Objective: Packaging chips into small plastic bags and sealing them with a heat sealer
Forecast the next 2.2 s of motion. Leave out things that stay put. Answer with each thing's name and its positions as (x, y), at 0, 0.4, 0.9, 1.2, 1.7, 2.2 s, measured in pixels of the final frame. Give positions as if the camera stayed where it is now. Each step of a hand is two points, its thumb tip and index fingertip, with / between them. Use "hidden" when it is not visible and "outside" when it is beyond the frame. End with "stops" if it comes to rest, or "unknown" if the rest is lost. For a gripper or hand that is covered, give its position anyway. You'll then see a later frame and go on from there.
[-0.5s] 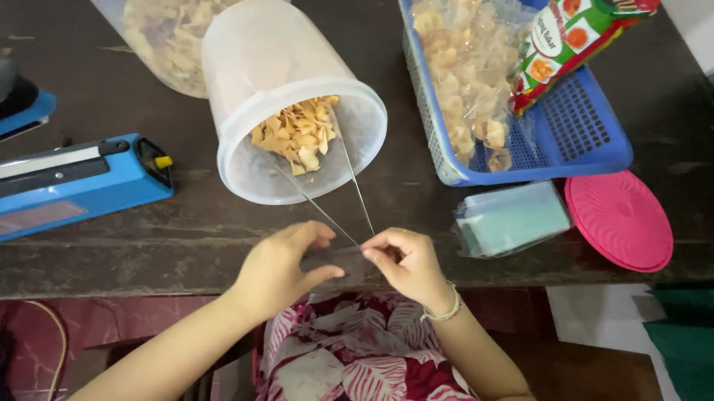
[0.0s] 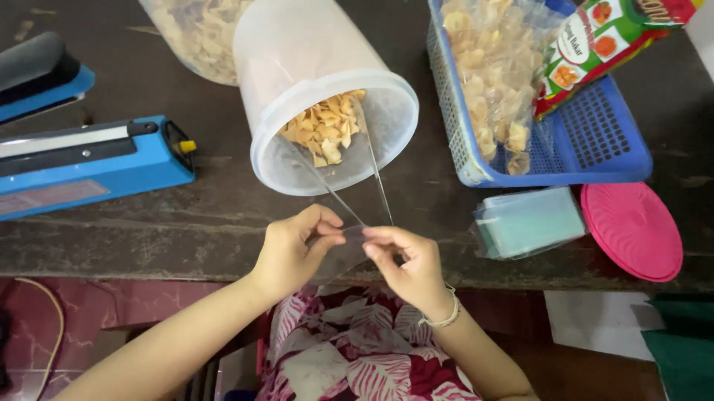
small clear plastic bag: (344, 255) (340, 264) (335, 278) (341, 278) (346, 262) (306, 239)
left hand: (341, 236)/(337, 226) (347, 246)/(338, 226) (351, 244)/(336, 243) (348, 245)/(337, 244) (354, 257)/(349, 244) (311, 231)/(311, 237)
right hand: (365, 246)/(362, 232) (360, 249)/(359, 241) (370, 252)/(373, 236) (355, 287)/(352, 243) (351, 266)/(352, 269) (326, 252)/(328, 252)

